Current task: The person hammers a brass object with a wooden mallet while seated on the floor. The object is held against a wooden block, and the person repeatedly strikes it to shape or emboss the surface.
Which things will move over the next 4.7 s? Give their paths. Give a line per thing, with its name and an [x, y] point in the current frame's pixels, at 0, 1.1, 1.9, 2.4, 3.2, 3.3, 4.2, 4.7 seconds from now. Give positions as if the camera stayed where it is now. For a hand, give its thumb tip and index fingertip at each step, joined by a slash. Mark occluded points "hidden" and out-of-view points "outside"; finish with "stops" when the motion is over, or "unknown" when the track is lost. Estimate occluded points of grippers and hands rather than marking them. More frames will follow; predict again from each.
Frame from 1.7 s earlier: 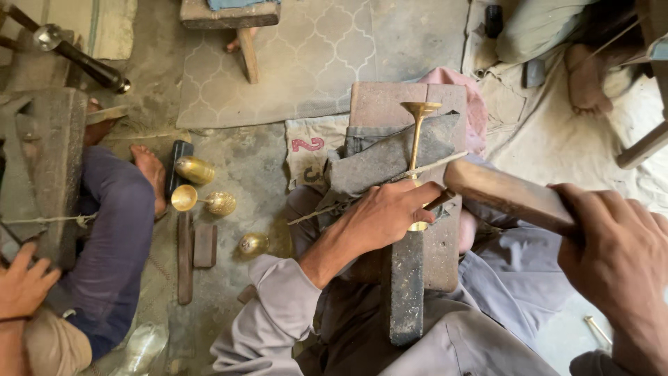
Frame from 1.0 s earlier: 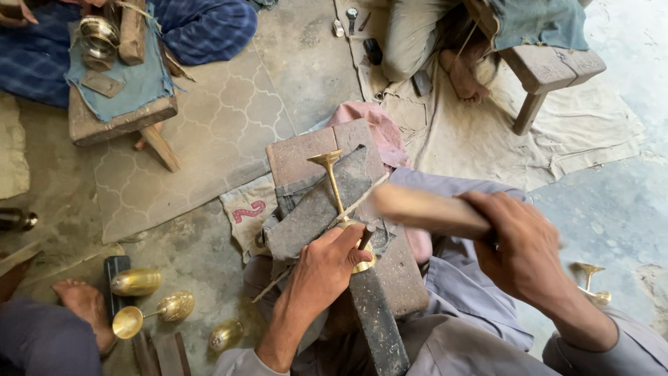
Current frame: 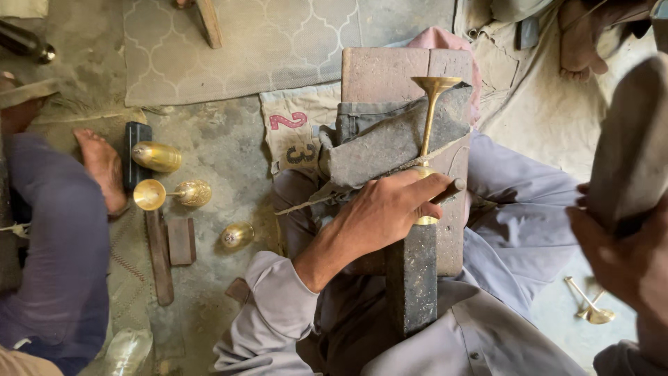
wooden mallet: [629, 151] [413, 183] outside [535, 220] [537, 191] [564, 178] [576, 171] [582, 167]
small metal chisel: [446, 193] [380, 180] [341, 189] [350, 191] [442, 201] [446, 198] [427, 179] [436, 200]
left hand: [438, 210]/[451, 181] [395, 200]/[380, 180] [356, 195]/[339, 178] [369, 198]/[355, 181] [450, 218]/[445, 182] [450, 217]/[448, 185] [437, 204]/[434, 178] [446, 218]/[440, 189]
right hand: [582, 201]/[615, 182] [438, 251]/[449, 204] outside [546, 262]/[567, 222] [529, 235]/[551, 207] [538, 224]/[563, 196] unknown

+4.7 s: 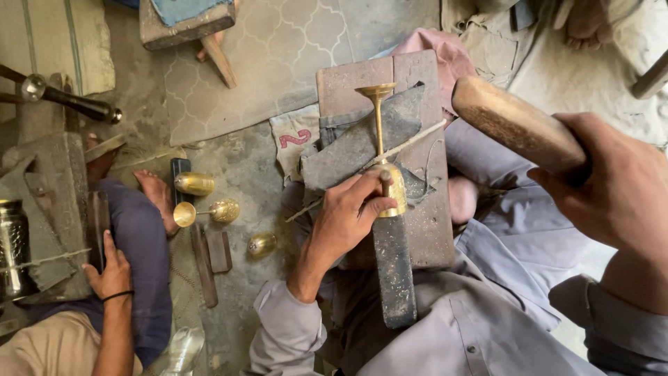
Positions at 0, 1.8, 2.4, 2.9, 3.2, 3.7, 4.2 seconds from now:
wooden mallet: [522, 129] [474, 198] [539, 182] [519, 139] [501, 151] [528, 120] [568, 101]
small metal chisel: [385, 186] hidden [327, 181] [396, 174] [397, 175] [401, 177] [403, 183]
right hand: [536, 171]/[557, 122] [481, 231]/[490, 205] [528, 211]/[550, 187] [539, 191]/[548, 122] [556, 165]/[555, 110] [562, 159]/[551, 111] [552, 168]/[568, 121]

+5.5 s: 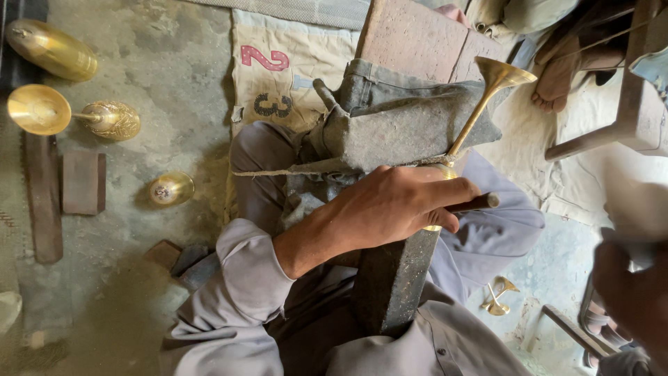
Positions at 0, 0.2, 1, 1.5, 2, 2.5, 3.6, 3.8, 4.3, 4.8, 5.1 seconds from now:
wooden mallet: [637, 204] [642, 203] [634, 230] [495, 244] [490, 256] [537, 198] [558, 179] [558, 187] [575, 172] [575, 165] [540, 185]
small metal chisel: [470, 204] [470, 201] [386, 189] [363, 196] [497, 142] [488, 169] [492, 174] [492, 179] [496, 175] stops
left hand: [465, 226]/[484, 199] [462, 224]/[484, 195] [407, 209]/[400, 198] [379, 208]/[366, 199] [489, 174]/[491, 144] [473, 199]/[479, 169] [473, 208]/[480, 179] [473, 209]/[481, 179] [479, 206]/[485, 173] [482, 201]/[487, 170] [485, 202]/[482, 174]
right hand: [618, 237]/[626, 209] [621, 235]/[629, 206] [575, 250]/[601, 239] [472, 245]/[486, 237] [469, 250]/[477, 239] [505, 227]/[521, 197] [514, 229]/[524, 193] [516, 227]/[533, 194] [522, 219]/[538, 187] stops

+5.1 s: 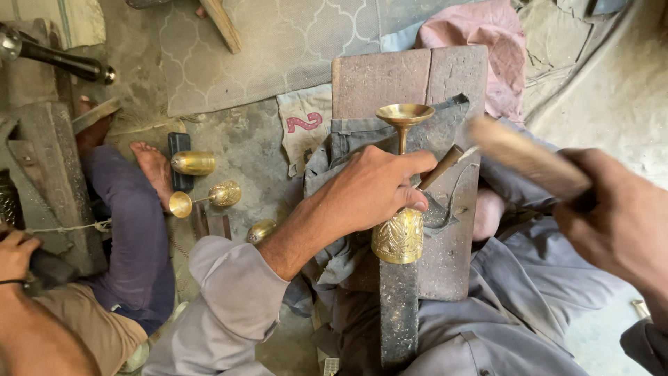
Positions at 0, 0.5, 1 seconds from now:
wooden mallet: [532, 162] [533, 168] [530, 271]
small metal chisel: [438, 170] [429, 172] [305, 94]
left hand: [430, 199]/[420, 173] [417, 203]/[414, 174] [328, 97]/[309, 83]
right hand: [557, 205]/[566, 160] [568, 207]/[576, 166] [598, 202]/[623, 165]

